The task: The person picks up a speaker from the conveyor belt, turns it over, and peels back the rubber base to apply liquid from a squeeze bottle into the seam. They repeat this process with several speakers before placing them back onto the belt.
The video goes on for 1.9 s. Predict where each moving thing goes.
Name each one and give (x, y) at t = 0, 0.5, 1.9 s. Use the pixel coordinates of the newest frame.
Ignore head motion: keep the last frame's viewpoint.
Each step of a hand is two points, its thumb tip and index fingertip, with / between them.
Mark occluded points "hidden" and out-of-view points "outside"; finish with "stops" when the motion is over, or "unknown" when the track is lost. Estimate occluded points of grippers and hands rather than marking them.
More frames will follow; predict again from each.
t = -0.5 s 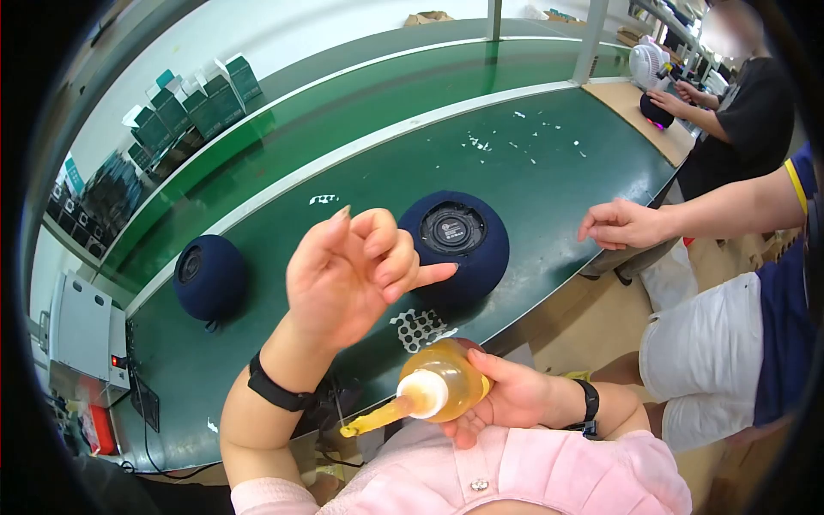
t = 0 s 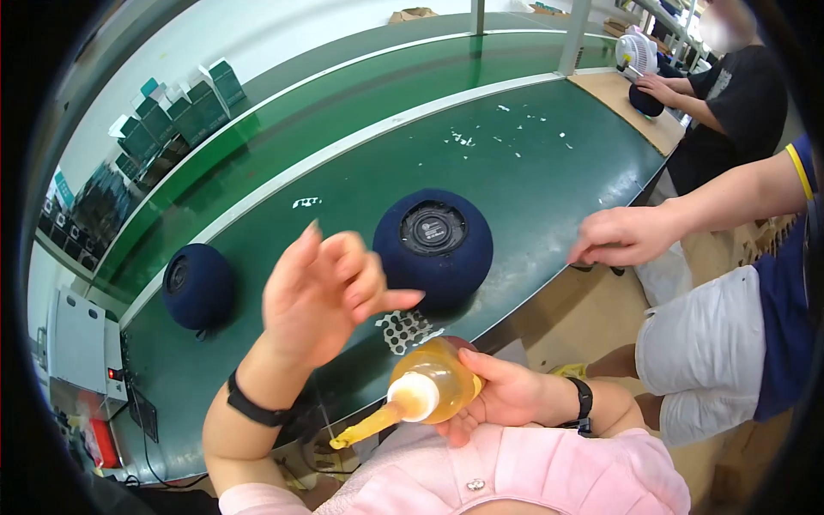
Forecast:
squeeze bottle of amber glue with yellow nozzle: (426, 385) (398, 383) (429, 381)
left hand: (305, 216)/(338, 278) (271, 307)/(293, 344) (305, 177)/(361, 257)
right hand: (461, 345)/(423, 395) (436, 344)/(404, 402) (469, 340)/(422, 385)

